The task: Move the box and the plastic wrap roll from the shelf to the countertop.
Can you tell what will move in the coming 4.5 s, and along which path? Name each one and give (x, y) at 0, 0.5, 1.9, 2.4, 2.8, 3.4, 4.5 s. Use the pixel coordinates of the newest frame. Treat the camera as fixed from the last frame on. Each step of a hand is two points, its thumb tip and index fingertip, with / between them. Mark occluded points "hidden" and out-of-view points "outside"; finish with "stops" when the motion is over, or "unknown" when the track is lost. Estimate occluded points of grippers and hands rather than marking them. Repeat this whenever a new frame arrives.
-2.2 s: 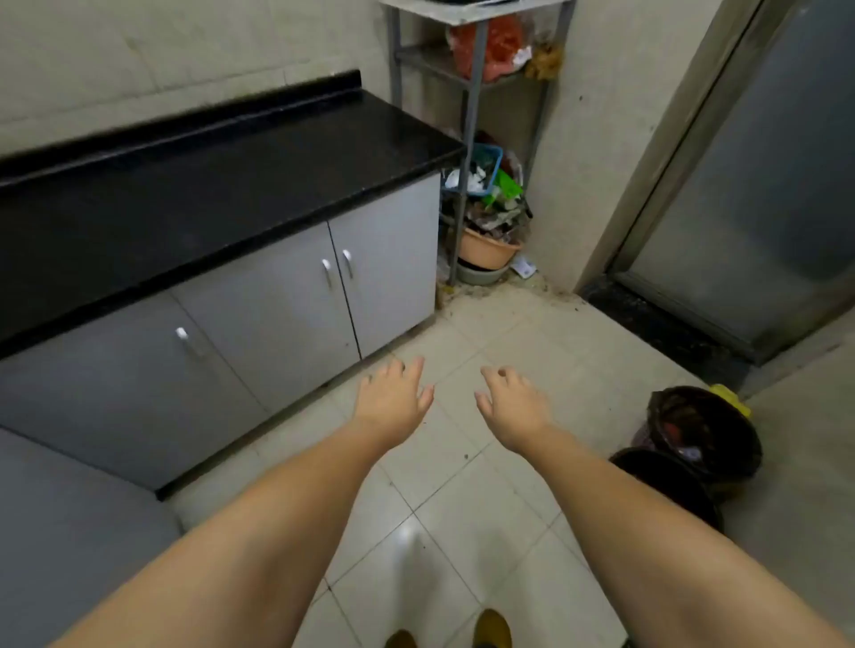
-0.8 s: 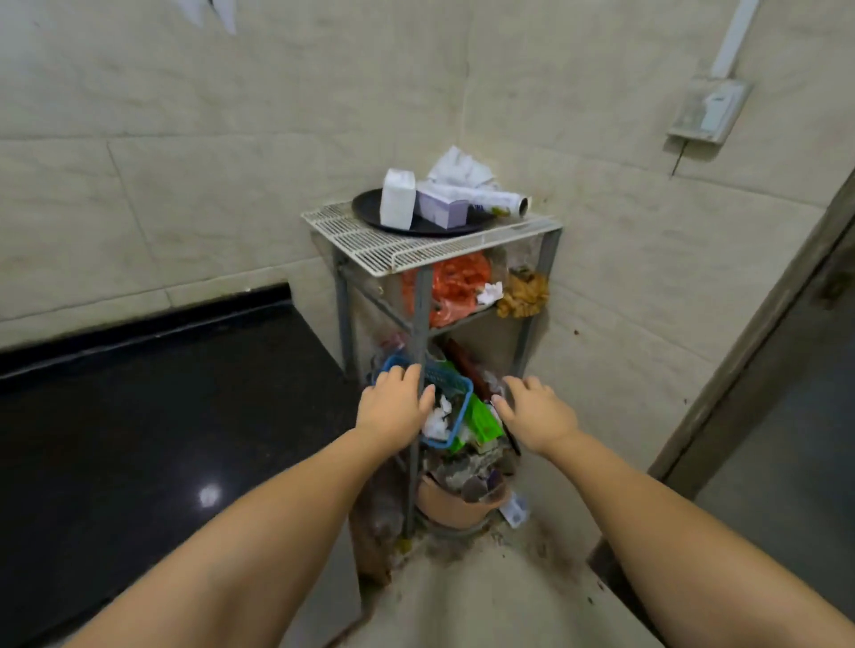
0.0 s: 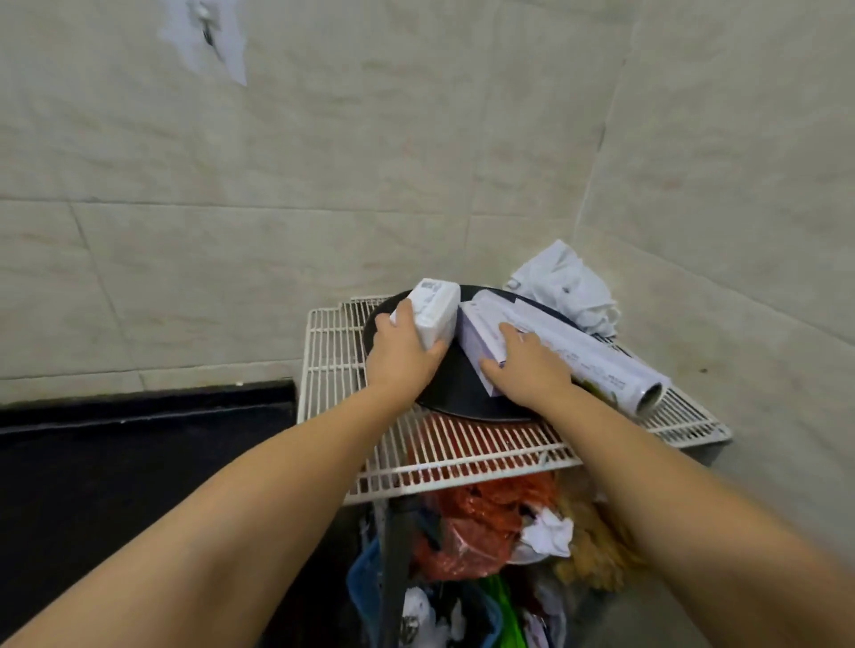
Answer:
purple cardboard box: (484, 342) (358, 269) (67, 601) (67, 601) (67, 601) (67, 601) outside
full white tissue pack: (430, 313) (269, 269) outside stops
thick plastic wrap roll: (574, 353) (574, 353) (574, 353) (543, 348) (551, 349) (250, 293) outside
printed plastic wrap packaging: (583, 358) (583, 358) (583, 358) (549, 352) (553, 356) (260, 302) (6, 527)
left hand: (446, 336)/(409, 301) (276, 281)/(239, 241) (274, 366)/(280, 343) (476, 383)/(469, 369) (474, 384)/(471, 368) (211, 393)/(221, 384) outside
right hand: (484, 352)/(503, 321) (375, 284)/(394, 250) (352, 307)/(360, 281) (517, 355)/(527, 298) (528, 348)/(554, 336) (224, 285)/(249, 283) outside/(27, 502)

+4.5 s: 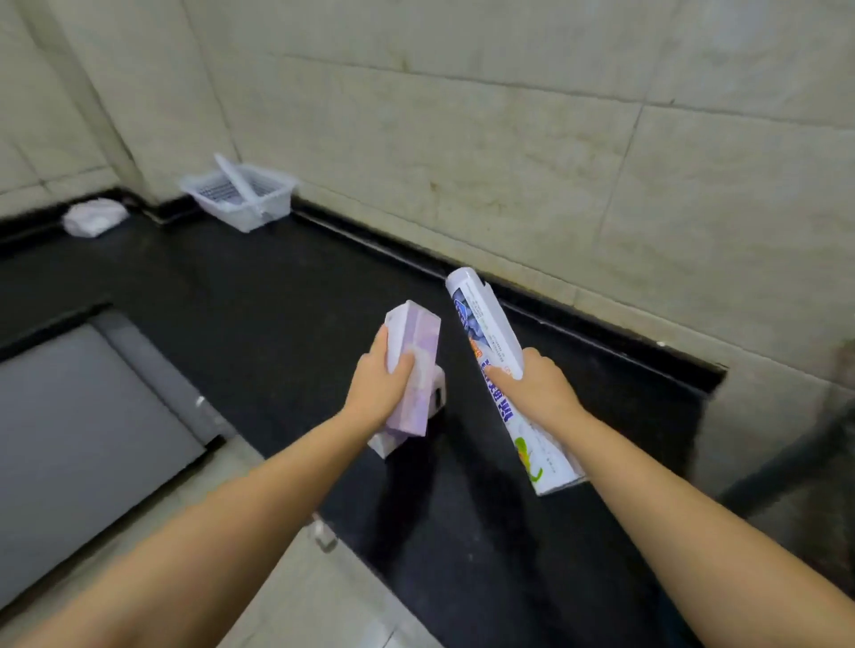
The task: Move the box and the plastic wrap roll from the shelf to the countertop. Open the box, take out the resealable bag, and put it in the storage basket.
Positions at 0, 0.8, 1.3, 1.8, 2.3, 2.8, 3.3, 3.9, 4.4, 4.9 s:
purple cardboard box: (413, 367) (28, 309) (121, 256) (189, 246) (190, 231) (151, 181) (146, 162) (137, 152) (145, 143) (160, 152)
thick plastic wrap roll: (512, 381) (211, 303) (262, 283) (292, 305) (288, 304) (299, 310) stops
printed plastic wrap packaging: (514, 387) (218, 309) (267, 290) (296, 311) (292, 312) (303, 317) stops
blue-striped resealable bag: hidden hidden hidden hidden hidden hidden hidden (162, 164) (176, 155) (179, 149)
left hand: (410, 347)/(391, 319) (37, 292)/(30, 265) (134, 252)/(134, 229) (191, 259)/(210, 238) (205, 245)/(222, 232) (186, 207)/(200, 185) (174, 190)/(183, 163) (171, 186)/(176, 154) (185, 178)/(187, 146) (195, 182)/(194, 150)
right hand: (486, 367)/(514, 368) (158, 288)/(198, 286) (215, 255)/(245, 258) (243, 266)/(266, 269) (235, 243)/(263, 237) (184, 194)/(201, 191) (198, 182)/(209, 153) (192, 155)/(202, 147) (187, 159)/(192, 155) (185, 162)/(202, 155)

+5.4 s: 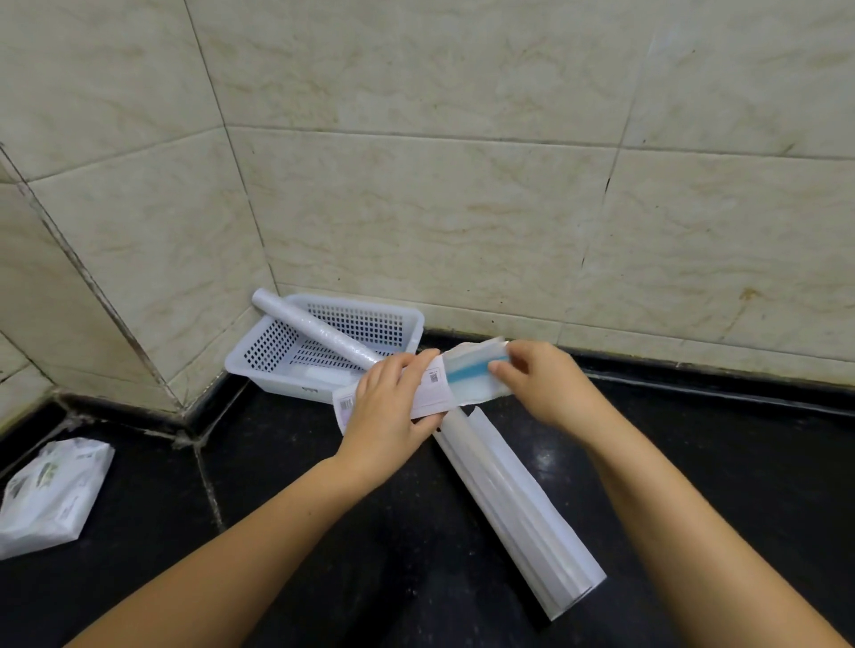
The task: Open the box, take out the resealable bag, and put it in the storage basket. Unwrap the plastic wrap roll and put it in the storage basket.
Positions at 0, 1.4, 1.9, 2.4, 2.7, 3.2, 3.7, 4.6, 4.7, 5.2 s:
purple cardboard box: (412, 393) (346, 516) stops
thick plastic wrap roll: (516, 508) (516, 508) (516, 508) (511, 510) (518, 472) (469, 356) (315, 330) (309, 343) stops
printed plastic wrap packaging: (521, 513) (521, 513) (521, 513) (518, 529) (506, 526) stops
blue-striped resealable bag: (476, 371) (316, 345) (310, 372) stops
left hand: (445, 404)/(434, 348) (288, 375)/(287, 387) (296, 375)/(292, 381) (457, 481)/(465, 477) (452, 491)/(450, 502) (357, 387)/(361, 374) (322, 376)/(316, 397) (380, 345)/(373, 357) (440, 340)/(434, 345) outside
right hand: (492, 362)/(503, 383) (314, 334)/(319, 329) (320, 340)/(325, 332) (492, 504)/(503, 461) (518, 486)/(526, 446) (460, 368)/(465, 335) (316, 345)/(319, 311) (451, 324)/(464, 295) (514, 340)/(531, 311) outside

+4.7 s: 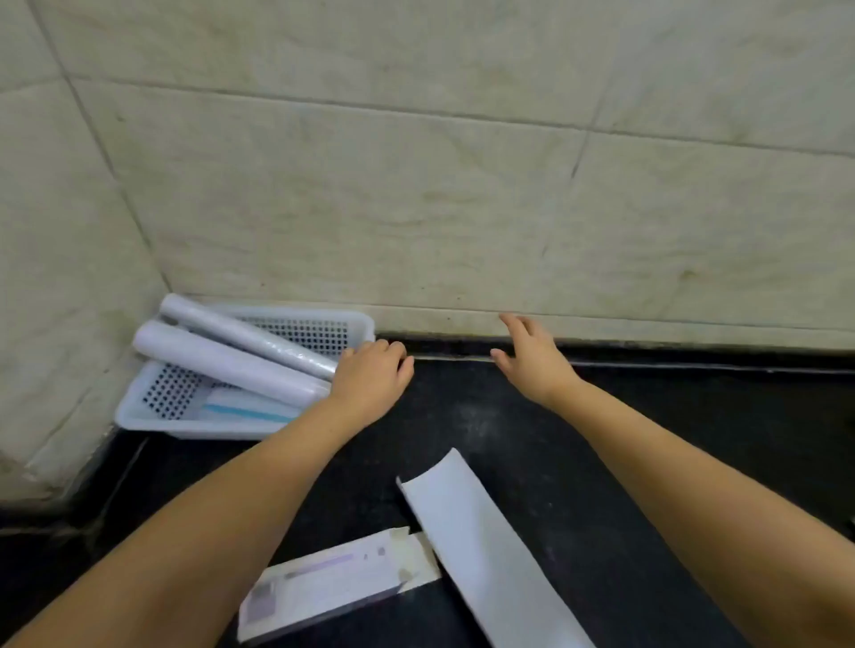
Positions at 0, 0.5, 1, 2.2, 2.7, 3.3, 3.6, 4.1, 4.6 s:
left hand: (409, 354)/(400, 358) (853, 505)/(829, 487) outside outside outside outside outside outside outside
right hand: (493, 347)/(504, 312) outside outside (93, 611)/(104, 588) (56, 590)/(71, 577) (71, 564)/(26, 575) outside/(29, 591) outside outside

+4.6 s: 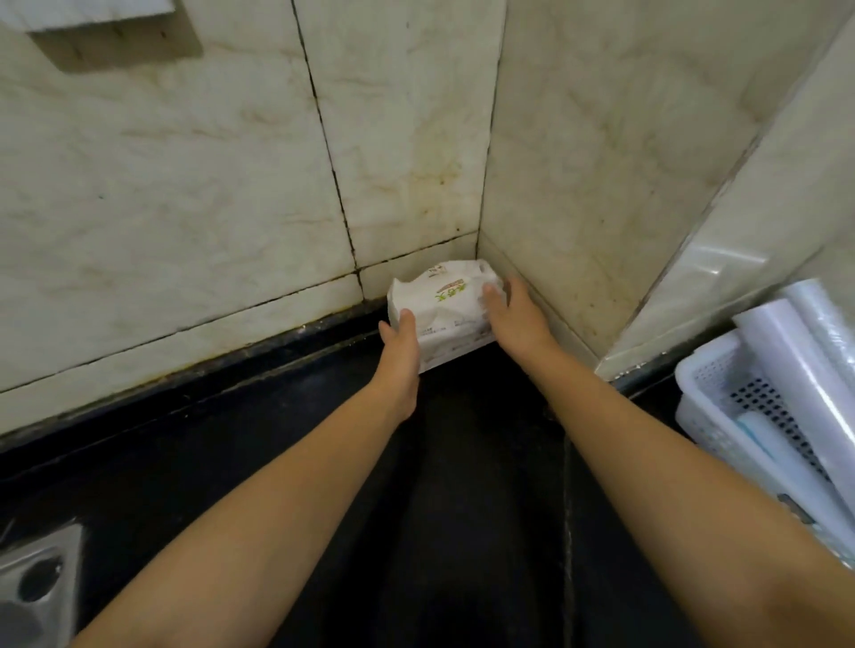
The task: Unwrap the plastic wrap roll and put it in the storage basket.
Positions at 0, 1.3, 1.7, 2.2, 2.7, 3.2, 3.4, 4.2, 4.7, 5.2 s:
thick plastic wrap roll: (812, 394) (812, 394) (812, 394) (812, 394) (812, 394) (812, 394) (812, 394) outside outside outside
blue-striped resealable bag: (788, 461) (772, 492) (773, 489) outside (792, 442) hidden hidden hidden hidden hidden
thin plastic wrap roll: (828, 327) (828, 327) (828, 327) (828, 327) (828, 327) (828, 327) (828, 327) outside outside outside
folded white plastic bags: hidden hidden hidden (812, 501) (799, 484) (796, 481) (800, 490) (828, 512) stops
left hand: (405, 308)/(385, 314) (764, 448)/(777, 450) (753, 450)/(761, 452) (764, 468)/(773, 461) (741, 444)/(746, 445) (742, 444)/(766, 425) (737, 448)/(776, 452) (850, 420)/outside (838, 444)/outside outside
right hand: (488, 283)/(495, 278) (827, 507)/(810, 498) (796, 507)/(795, 481) outside (813, 474)/(805, 475) (822, 477)/(809, 463) (848, 499)/(817, 475) outside outside outside

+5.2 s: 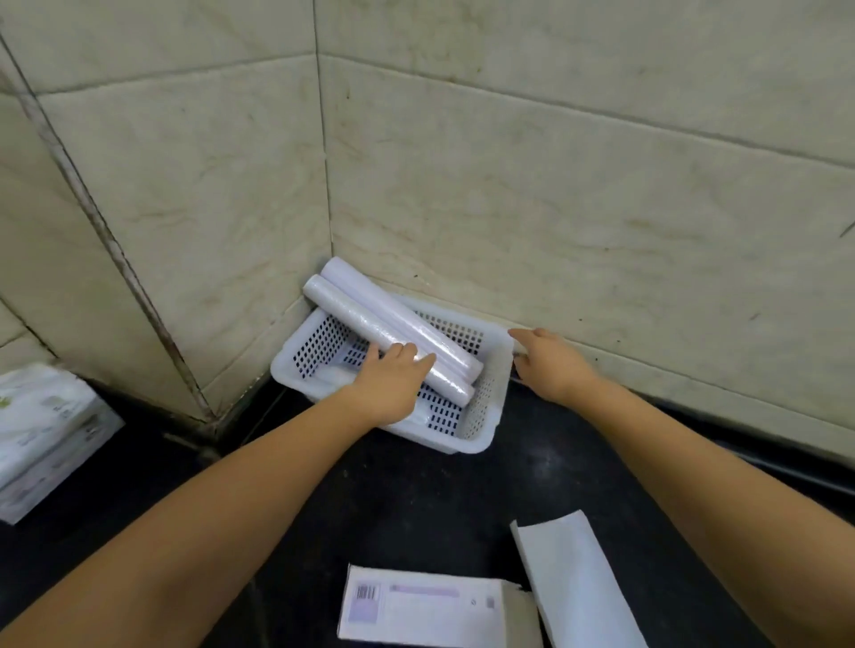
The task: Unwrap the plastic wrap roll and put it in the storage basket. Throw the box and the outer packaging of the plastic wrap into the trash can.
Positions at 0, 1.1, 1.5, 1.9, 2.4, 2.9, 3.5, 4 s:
purple cardboard box: (427, 608) (377, 590) (730, 624) hidden hidden hidden hidden hidden
printed plastic wrap packaging: (577, 585) (617, 540) outside hidden hidden hidden hidden hidden
thin plastic wrap roll: (387, 339) (423, 415) (423, 415) hidden hidden hidden hidden hidden
left hand: (396, 383)/(430, 346) (424, 616)/(383, 555) outside/(758, 574) unknown
right hand: (519, 355)/(510, 328) (736, 621)/(698, 565) outside unknown

